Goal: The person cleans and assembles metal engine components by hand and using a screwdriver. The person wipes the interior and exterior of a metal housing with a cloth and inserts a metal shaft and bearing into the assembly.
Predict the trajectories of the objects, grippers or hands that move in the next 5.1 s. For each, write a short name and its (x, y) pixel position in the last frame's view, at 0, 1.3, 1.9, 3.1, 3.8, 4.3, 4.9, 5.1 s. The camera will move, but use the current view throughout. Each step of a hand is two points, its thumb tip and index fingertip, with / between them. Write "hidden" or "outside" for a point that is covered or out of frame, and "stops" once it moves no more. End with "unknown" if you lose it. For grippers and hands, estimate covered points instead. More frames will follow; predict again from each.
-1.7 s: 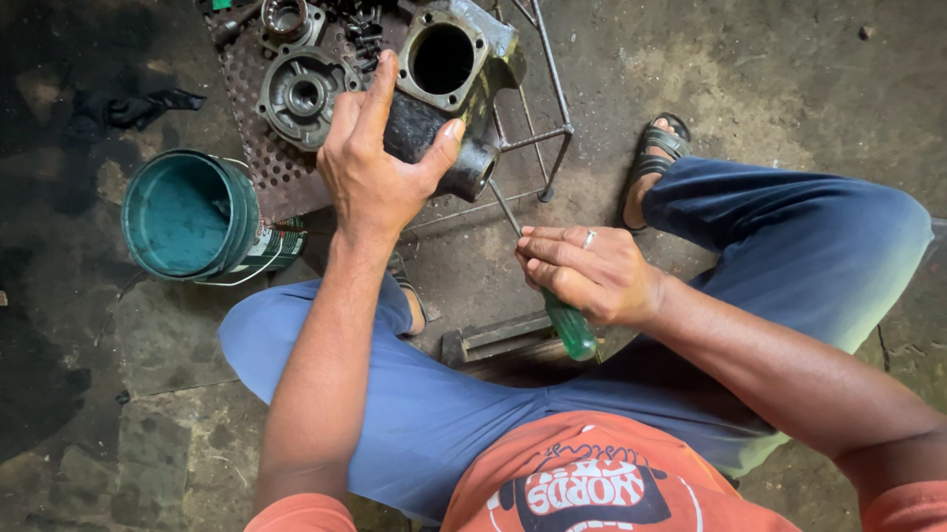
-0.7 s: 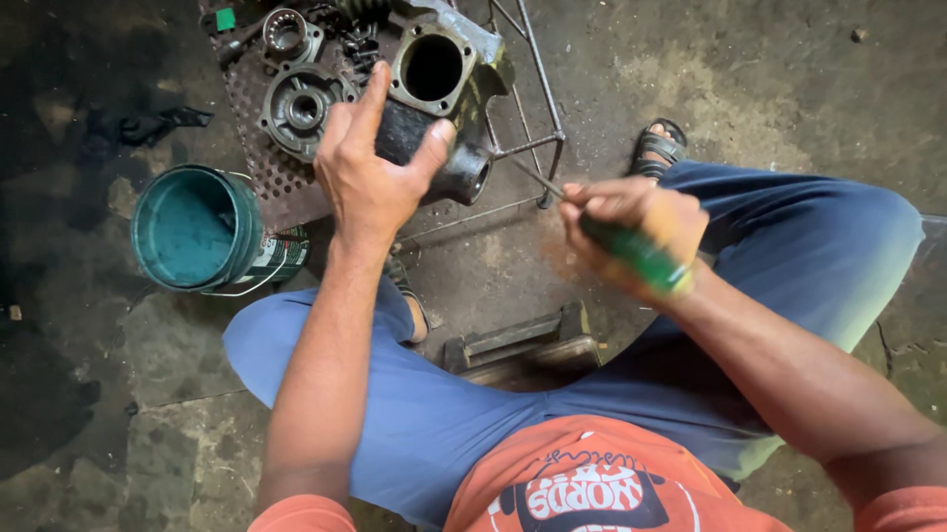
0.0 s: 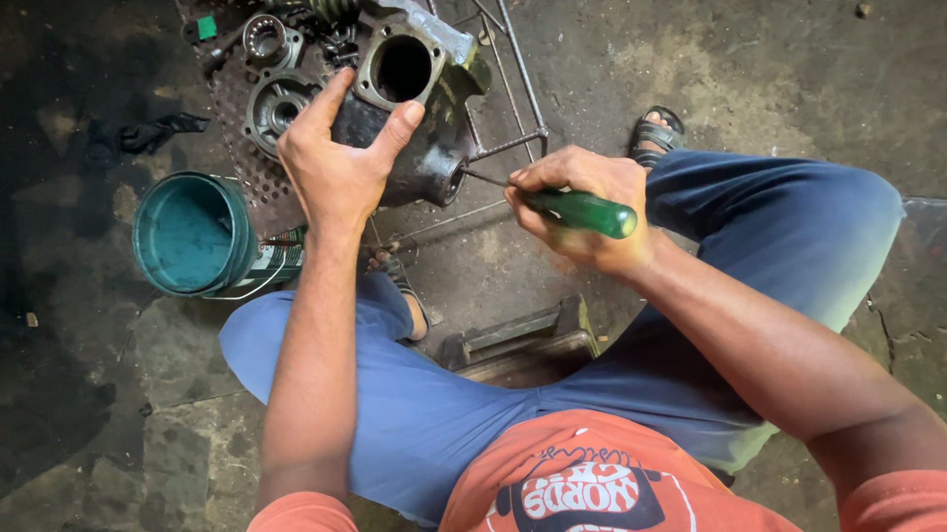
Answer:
green-handled screwdriver: (536, 199) (671, 59) (530, 34) (496, 112) (466, 112) (443, 104) (448, 125) (444, 119)
left hand: (417, 109)/(345, 70) (414, 110)/(338, 68) (405, 140)/(313, 72) (430, 152)/(344, 84) stops
right hand: (511, 201)/(529, 184) (632, 62)/(659, 36) (479, 73)/(484, 13) (479, 90)/(472, 85) (459, 116)/(441, 99) (438, 120)/(415, 102) (458, 159)/(419, 143) (454, 170)/(413, 140)

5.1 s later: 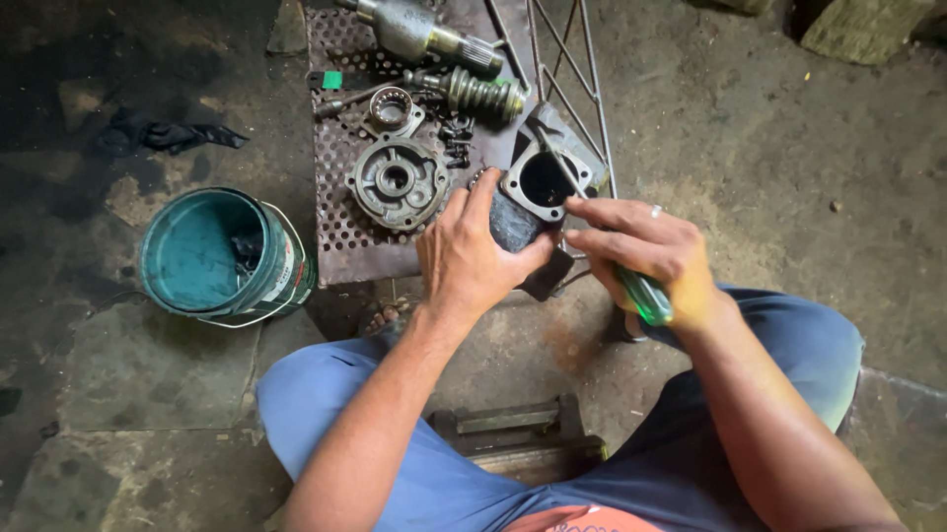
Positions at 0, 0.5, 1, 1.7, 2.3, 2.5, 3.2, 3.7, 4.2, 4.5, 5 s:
green-handled screwdriver: (601, 225) (657, 213) (706, 236) (637, 239) (626, 239) (631, 234) (600, 264) (593, 272) (581, 273) (591, 259) (719, 174)
right hand: (588, 264)/(574, 234) (638, 220)/(632, 205) (683, 240)/(671, 234) (617, 251)/(612, 248) (614, 251)/(607, 244) (616, 235)/(611, 238) (588, 279)/(577, 278) (582, 288)/(569, 281) (566, 298)/(558, 281) (576, 286)/(566, 277) (674, 144)/(678, 134)

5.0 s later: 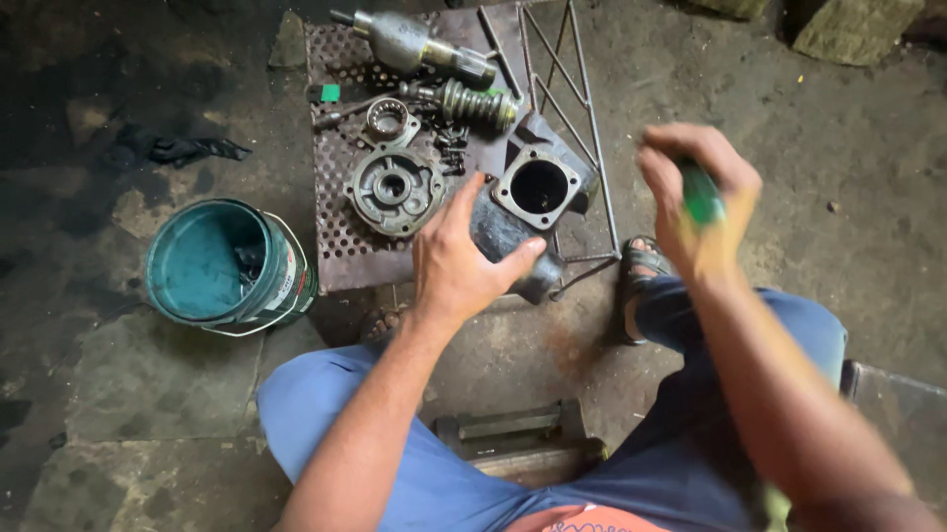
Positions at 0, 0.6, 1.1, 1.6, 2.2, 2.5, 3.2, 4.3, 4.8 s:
dark metal gearbox housing: (525, 211) (523, 222) (527, 228) (509, 199) (504, 193) (506, 185) (501, 184) stops
green-handled screwdriver: (691, 177) (597, 154) (606, 156) (633, 186) (624, 196) (625, 204) (713, 174) (556, 183) (535, 191)
left hand: (537, 241)/(474, 170) (474, 257)/(464, 259) (480, 264)/(479, 253) (494, 261)/(444, 212) (491, 252)/(439, 189) (487, 247)/(435, 170) (484, 252)/(432, 158) (492, 249)/(431, 158) (495, 250)/(435, 159)
right hand: (648, 150)/(652, 140) (548, 148)/(566, 146) (558, 147)/(569, 145) (591, 171)/(598, 166) (585, 191)/(592, 176) (590, 203)/(602, 196) (693, 140)/(682, 138) (537, 185)/(550, 171) (517, 189)/(520, 178)

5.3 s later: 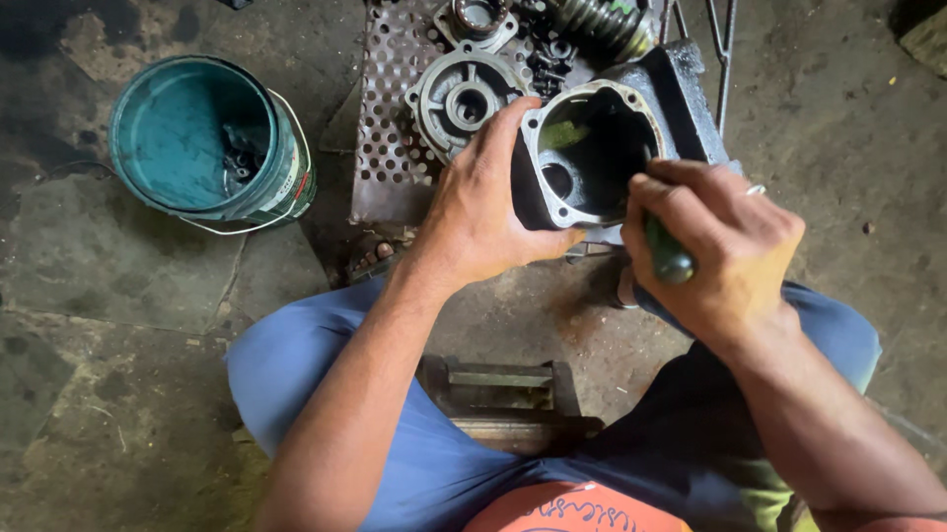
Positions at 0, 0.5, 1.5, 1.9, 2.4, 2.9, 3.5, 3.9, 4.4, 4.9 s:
green-handled screwdriver: (660, 222) (682, 206) (753, 181) (758, 215) (653, 233) (661, 207) (672, 191) (682, 175) (697, 172) (666, 186)
left hand: (575, 235)/(531, 93) (573, 236)/(528, 97) (570, 237)/(525, 99) (562, 246)/(519, 111) stops
right hand: (627, 196)/(632, 189) (655, 197)/(662, 177) (773, 175)/(771, 190) (791, 203)/(819, 188) (644, 218)/(656, 203) (648, 212)/(660, 192) (670, 201)/(677, 179) (688, 173)/(708, 148) (706, 172)/(731, 156) (667, 188)/(686, 164)

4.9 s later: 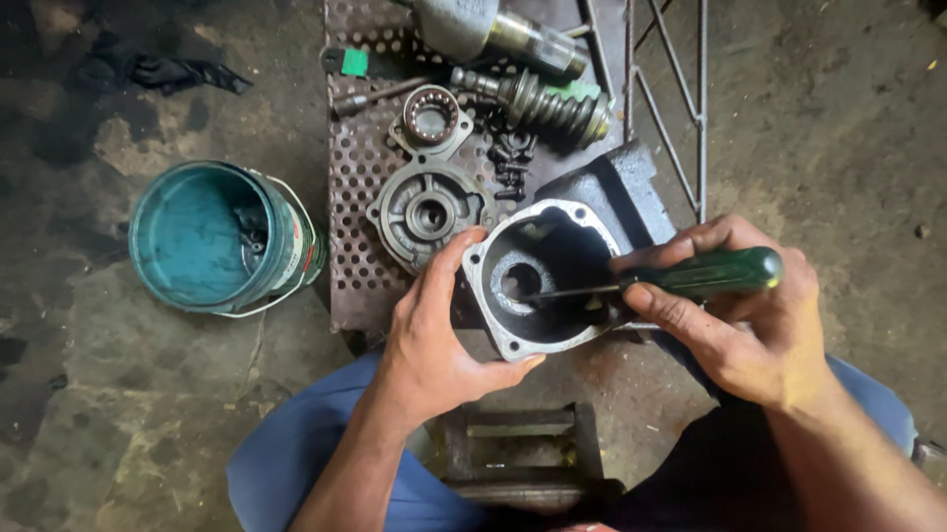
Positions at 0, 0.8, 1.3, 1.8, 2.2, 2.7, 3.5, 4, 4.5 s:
dark metal gearbox housing: (564, 263) (567, 271) (573, 303) (547, 291) (551, 313) (535, 319) (538, 323) (536, 267) (558, 262)
green-handled screwdriver: (644, 284) (627, 283) outside (858, 238) (640, 130) (348, 176) (366, 222) stops
left hand: (535, 354)/(472, 226) (528, 352)/(469, 222) (538, 344)/(458, 211) (539, 328)/(428, 207) (561, 350)/(441, 232) (554, 340)/(460, 233) (556, 331)/(441, 231) (529, 304)/(414, 195) (530, 306)/(436, 207)
right hand: (641, 294)/(661, 267) (633, 292)/(654, 266) outside (866, 210)/(877, 152) (584, 166)/(563, 97) (359, 195)/(349, 207) (314, 243)/(285, 228) outside outside

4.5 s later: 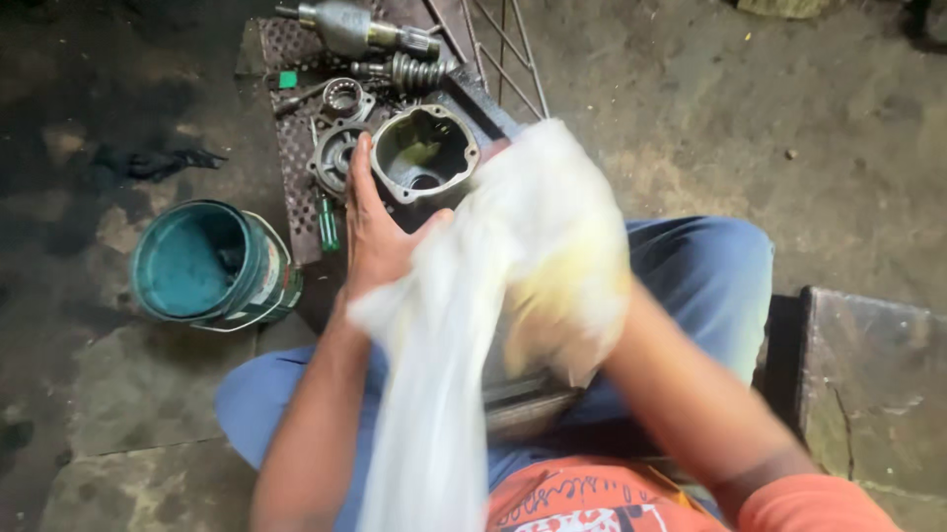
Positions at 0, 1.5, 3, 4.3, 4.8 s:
dark metal gearbox housing: (436, 148) (465, 162) stops
white cloth rag: (488, 281) (516, 309) (537, 309) (533, 302) (386, 252)
left hand: (445, 216)/(360, 136) (469, 305)/(405, 228) (524, 302)/(519, 267) (527, 319)/(520, 272) (380, 172)/(372, 180)
right hand: (421, 336)/(412, 279) (525, 341)/(484, 276) (654, 217)/(646, 214) (534, 304)/(537, 272) (558, 142)/(558, 137)

